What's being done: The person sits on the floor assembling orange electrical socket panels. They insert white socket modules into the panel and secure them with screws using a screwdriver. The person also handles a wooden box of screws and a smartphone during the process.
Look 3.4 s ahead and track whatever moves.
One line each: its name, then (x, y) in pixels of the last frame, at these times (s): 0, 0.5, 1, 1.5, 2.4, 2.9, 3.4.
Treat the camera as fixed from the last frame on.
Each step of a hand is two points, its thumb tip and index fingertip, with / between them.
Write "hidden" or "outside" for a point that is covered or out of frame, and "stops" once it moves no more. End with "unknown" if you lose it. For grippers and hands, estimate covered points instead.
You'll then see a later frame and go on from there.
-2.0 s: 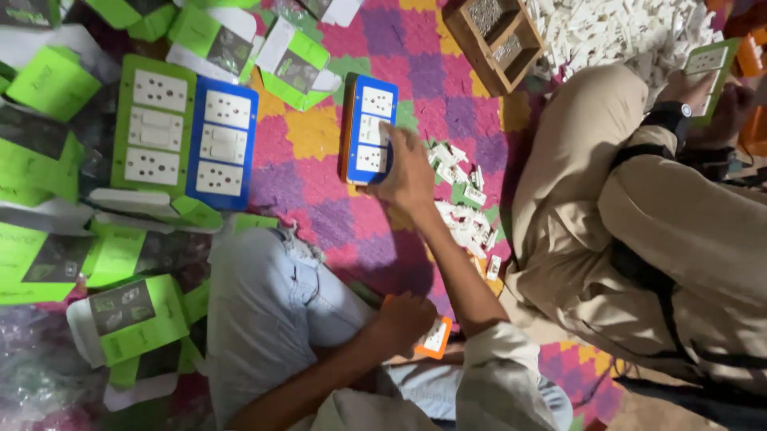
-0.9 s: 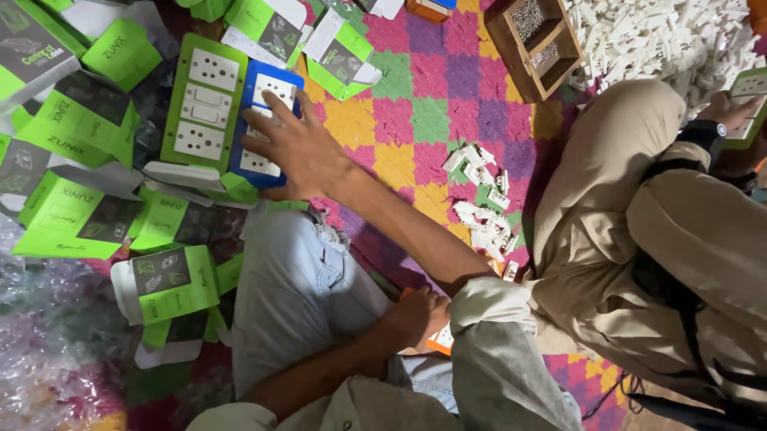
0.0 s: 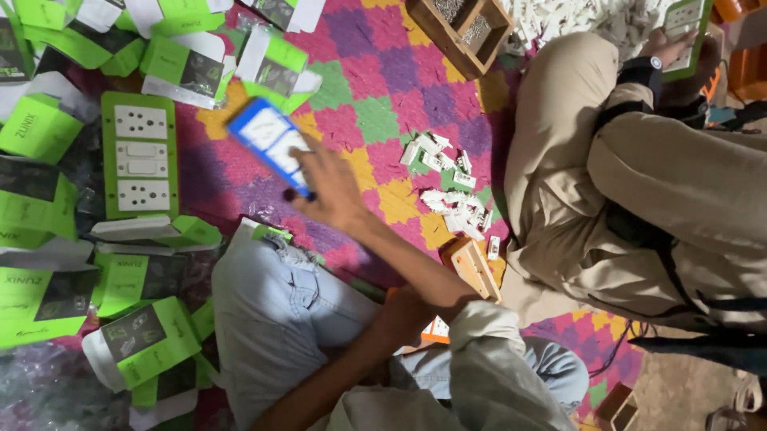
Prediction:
orange socket panel: (424, 320) (423, 317) (430, 316) (423, 319) (408, 323) (403, 329) (394, 283)
blue socket panel: (276, 146) (351, 142) hidden hidden hidden hidden hidden
green socket panel: (140, 158) (140, 158) (140, 158) (175, 153) (327, 70) hidden hidden
left hand: (420, 335)/(439, 303) (420, 341)/(428, 306) (431, 341)/(431, 306) (400, 368)/(410, 336) (417, 330)/(419, 312) (418, 344)/(427, 308) (393, 308)/(402, 264)
right hand: (294, 195)/(294, 151) (354, 191)/(367, 153) (239, 141)/(228, 129) (178, 213)/(128, 219) (324, 123)/(302, 86) (322, 195)/(321, 174) (492, 314)/(497, 309)

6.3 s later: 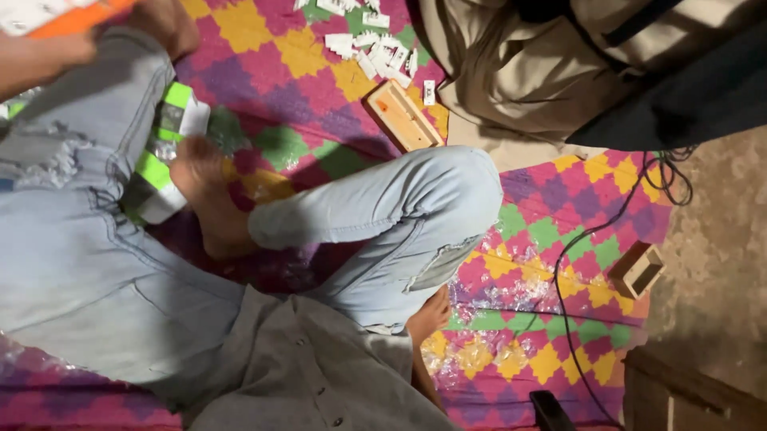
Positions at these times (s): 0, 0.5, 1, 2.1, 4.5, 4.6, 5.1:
orange socket panel: hidden (165, 49) outside outside outside outside outside
orange smartphone: hidden (430, 273) (424, 281) (433, 278) (136, 42) (134, 46) (153, 58)
right hand: (430, 287)/(450, 275) (427, 299)/(457, 294) (401, 298)/(441, 289) (418, 282)/(457, 294) (173, 98)/(183, 79) (172, 102)/(181, 87) (177, 106)/(185, 87)

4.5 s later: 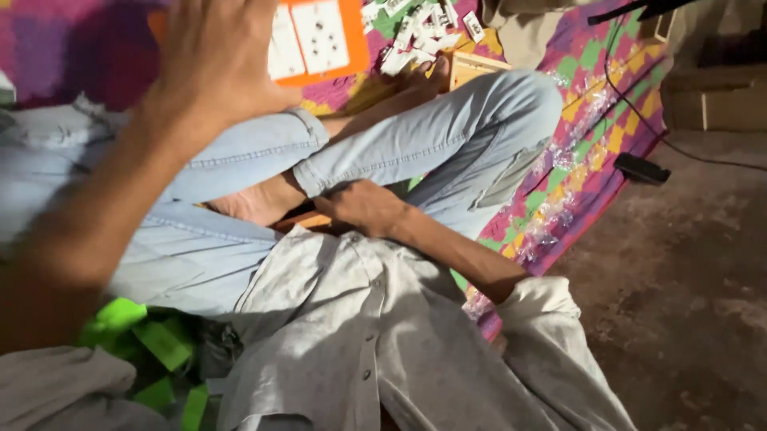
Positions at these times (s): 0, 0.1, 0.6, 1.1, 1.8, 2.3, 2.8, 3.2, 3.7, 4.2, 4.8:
orange socket panel: (266, 42) (253, 55) (202, 53) (195, 58) (204, 41) (148, 3) (159, 4) (167, 2) (168, 8) outside outside
orange smartphone: (307, 220) (305, 222) (318, 214) hidden hidden hidden (333, 206) stops
pile of white switch modules: (417, 30) (417, 30) (417, 30) (417, 30) (359, 37) (309, 18) (305, 4) outside stops
left hand: (293, 89)/(273, 3) (284, 90)/(268, 8) (234, 90)/(221, 15) (220, 100)/(212, 30) (240, 77)/(227, 2) (189, 41)/outside (202, 52)/outside (207, 44)/outside (216, 47)/outside (228, 45)/outside (195, 52)/outside
right hand: (338, 221)/(321, 201) (337, 223)/(322, 207) (336, 221)/(314, 202) (439, 59)/outside (380, 78)/outside (359, 92)/(375, 35) (324, 40)/(348, 4) (300, 31)/(327, 2) (305, 79)/(310, 69) (296, 97)/(301, 102) (298, 96)/(299, 99)

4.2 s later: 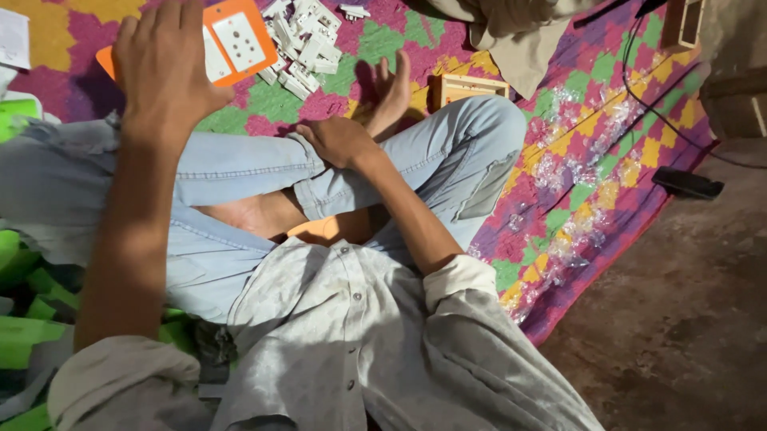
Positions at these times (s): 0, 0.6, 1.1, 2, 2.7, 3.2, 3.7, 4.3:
orange socket panel: (189, 50) (164, 56) (186, 69) (178, 70) (181, 67) (161, 60) (126, 41) (137, 43)
left hand: (227, 87)/(201, 15) (200, 94)/(151, 29) (221, 106)/(185, 22) (220, 103)/(172, 22) (225, 105)/(177, 29) (202, 89)/(139, 13) (176, 70)/outside (182, 63)/(100, 2)
right hand: (295, 128)/(303, 133) (296, 127)/(301, 130) (299, 123)/(310, 127) (402, 96)/(400, 88) (345, 73)/(342, 69) (346, 107)/(342, 98) (319, 100)/(317, 92) (253, 47)/(248, 33)

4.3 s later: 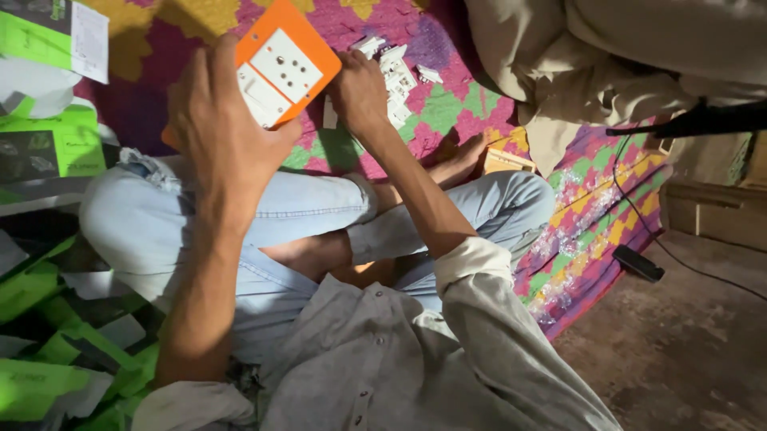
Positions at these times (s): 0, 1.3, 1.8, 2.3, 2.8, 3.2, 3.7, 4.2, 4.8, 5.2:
orange socket panel: (254, 86) (356, 165) (360, 194) (358, 193) (356, 194) (357, 193) (355, 194) (353, 193) (353, 195) (351, 189)
small metal screw: hidden (438, 172) (403, 187) hidden hidden hidden hidden hidden hidden hidden
left hand: (286, 109)/(237, 46) (373, 193)/(364, 128) (393, 215)/(378, 163) (384, 213)/(378, 162) (375, 218)/(379, 163) (369, 217)/(377, 163) (370, 214)/(375, 163) (365, 213)/(372, 164) (362, 211)/(374, 166) (372, 206)/(376, 156)
right hand: (326, 81)/(326, 68) (441, 172)/(439, 167) (406, 194)/(407, 182) (397, 184)/(398, 176) (397, 186)/(399, 177) (397, 185)/(402, 179) (401, 184)/(401, 176) (400, 184)/(399, 178) (388, 180)/(412, 174) (392, 169)/(406, 159)

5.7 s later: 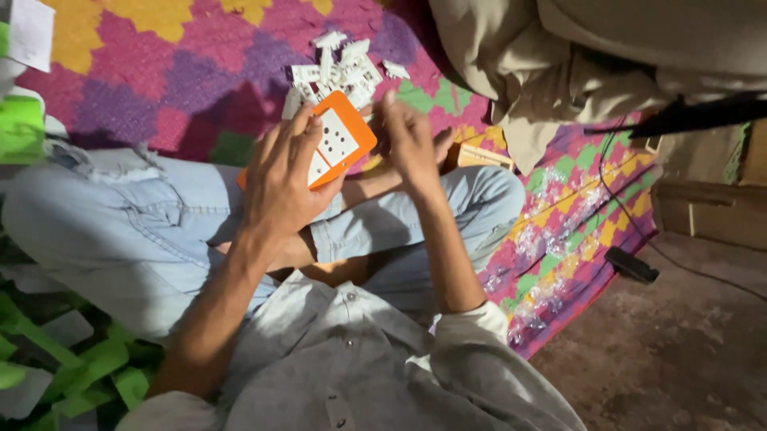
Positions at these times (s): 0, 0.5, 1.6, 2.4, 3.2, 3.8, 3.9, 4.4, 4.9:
orange socket panel: (312, 153) (223, 129) (242, 127) (261, 122) (249, 129) (247, 128) (259, 122) (318, 132) (316, 130)
wooden box of screws: hidden outside (266, 13) stops
left hand: (340, 169)/(318, 118) (219, 110)/(213, 89) (217, 101)/(240, 79) (241, 91)/(262, 75) (225, 101)/(251, 78) (219, 100)/(250, 82) (227, 93)/(268, 79) (287, 97)/(328, 97) (285, 100)/(325, 102)
right hand: (389, 96)/(369, 118) outside (306, 14)/(300, 3) outside (293, 32)/(284, 16) (296, 29)/(303, 27) (332, 33)/(340, 34) (352, 105)/(347, 92) (344, 101)/(341, 90)

